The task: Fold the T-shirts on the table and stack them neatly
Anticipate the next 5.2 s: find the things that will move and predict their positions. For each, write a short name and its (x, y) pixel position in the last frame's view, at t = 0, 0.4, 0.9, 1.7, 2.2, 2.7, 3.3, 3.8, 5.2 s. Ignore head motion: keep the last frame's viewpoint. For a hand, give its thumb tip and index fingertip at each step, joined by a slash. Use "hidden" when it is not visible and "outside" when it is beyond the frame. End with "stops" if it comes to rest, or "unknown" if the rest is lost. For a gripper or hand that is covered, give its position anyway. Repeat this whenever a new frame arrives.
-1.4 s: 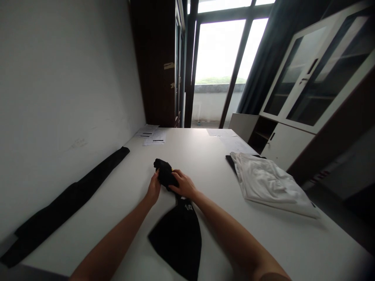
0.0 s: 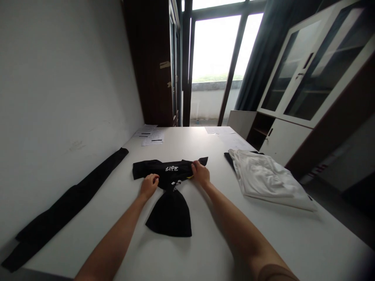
black T-shirt with white and yellow print: (170, 191) (171, 190) (175, 191) (181, 186) (177, 189) (171, 183) (170, 189) (176, 191) (178, 208)
left hand: (158, 179)/(159, 178) (170, 190)/(173, 183) (172, 191)/(173, 186) (185, 210)/(189, 200) (181, 203)/(177, 207) (181, 202)/(181, 195) (184, 208)/(192, 210) (191, 212)/(197, 211) (200, 264)/(200, 262)
right hand: (192, 165)/(193, 164) (181, 176)/(181, 175) (195, 164)/(195, 169) (200, 165)/(202, 169) (204, 165)/(206, 168) (201, 167)/(201, 166) (197, 168)/(195, 166) (199, 166)/(197, 166) (205, 164)/(204, 163)

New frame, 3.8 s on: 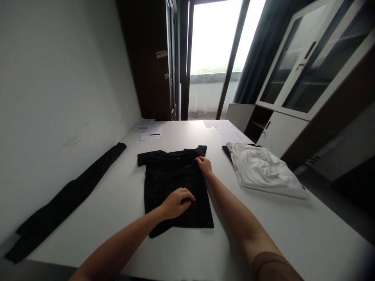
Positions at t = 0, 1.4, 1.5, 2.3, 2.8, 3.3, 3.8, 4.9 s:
black T-shirt with white and yellow print: (175, 184) (177, 200) (177, 200) (178, 201) (177, 202) (178, 202) (177, 202) (178, 199)
left hand: (190, 204)/(196, 202) (198, 251)/(199, 249) (199, 243)/(200, 242) (162, 178)/(161, 170) (161, 177)/(159, 170) (161, 177)/(159, 170) (156, 174)/(154, 168) (166, 169)/(164, 163)
right hand: (198, 159)/(195, 160) (204, 157)/(203, 156) (201, 157)/(200, 156) (196, 163)/(199, 161) (216, 161)/(212, 160) (206, 157)/(203, 155) (195, 163)/(195, 159) (188, 164)/(189, 157)

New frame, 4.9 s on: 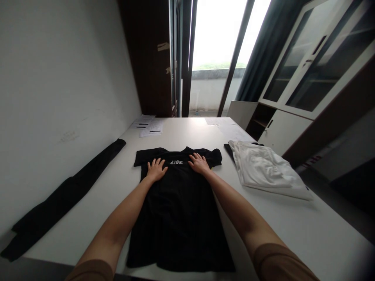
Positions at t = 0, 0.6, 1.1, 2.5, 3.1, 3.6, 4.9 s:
black T-shirt with white and yellow print: (179, 197) (177, 192) (177, 187) (172, 183) (174, 183) (173, 182) (171, 173)
left hand: (167, 167)/(165, 161) (166, 158)/(162, 153) unknown
right hand: (189, 162)/(190, 155) (187, 155)/(189, 150) (186, 150)/(189, 145) (190, 145)/(191, 148) (194, 138)/(195, 139) (197, 140)/(199, 140) (205, 148)/(207, 145)

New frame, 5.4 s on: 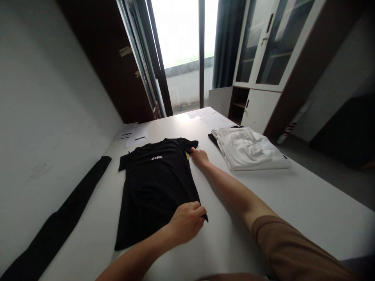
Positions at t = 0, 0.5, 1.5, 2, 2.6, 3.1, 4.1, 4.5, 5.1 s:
black T-shirt with white and yellow print: (159, 184) (163, 191) (166, 190) (167, 190) (164, 191) (164, 191) (166, 194) (168, 195) (171, 195)
left hand: (201, 222)/(204, 221) (207, 232)/(211, 234) (137, 241)/(137, 214) (132, 233)/(129, 217) (90, 261)/(96, 246) (106, 246)/(108, 253) (223, 243)/(223, 237) (164, 175)/(165, 174) (157, 156)/(154, 153)
right hand: (193, 154)/(192, 154) (201, 149)/(200, 148) (185, 160)/(185, 153) (185, 160)/(185, 154) (185, 160)/(185, 154) (185, 160)/(185, 154) (189, 155)/(189, 152) (197, 150)/(200, 145) (201, 146)/(200, 145)

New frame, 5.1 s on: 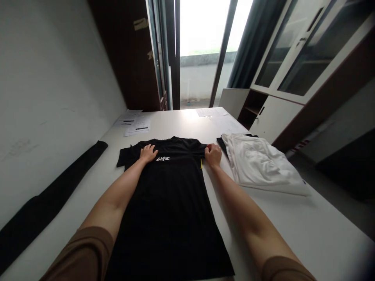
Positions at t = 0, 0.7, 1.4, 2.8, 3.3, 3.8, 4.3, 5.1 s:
black T-shirt with white and yellow print: (166, 195) (166, 192) (166, 185) (162, 183) (160, 182) (161, 180) (158, 180) (147, 180)
right hand: (208, 148)/(208, 147) (189, 142)/(194, 139) (194, 137)/(197, 136) (201, 141)/(204, 136) (203, 144)/(200, 142) (200, 143)/(197, 140) (195, 135)/(193, 130) (152, 136)/(154, 132)

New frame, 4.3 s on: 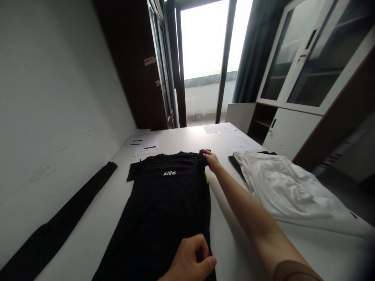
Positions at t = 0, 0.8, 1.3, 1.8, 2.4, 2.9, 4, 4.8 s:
black T-shirt with white and yellow print: (166, 209) (155, 208) (155, 208) (156, 207) (157, 207) (155, 202) (162, 211) (166, 209)
left hand: (212, 263)/(202, 260) (159, 268)/(166, 266) (155, 272)/(166, 267) (153, 261)/(159, 256) (118, 237)/(118, 237) (122, 240)/(124, 233) outside/(169, 270) outside
right hand: (204, 155)/(202, 150) (160, 157)/(162, 152) (166, 159)/(164, 157) (169, 163)/(172, 158) (156, 167)/(160, 163) (126, 172)/(134, 167) unknown

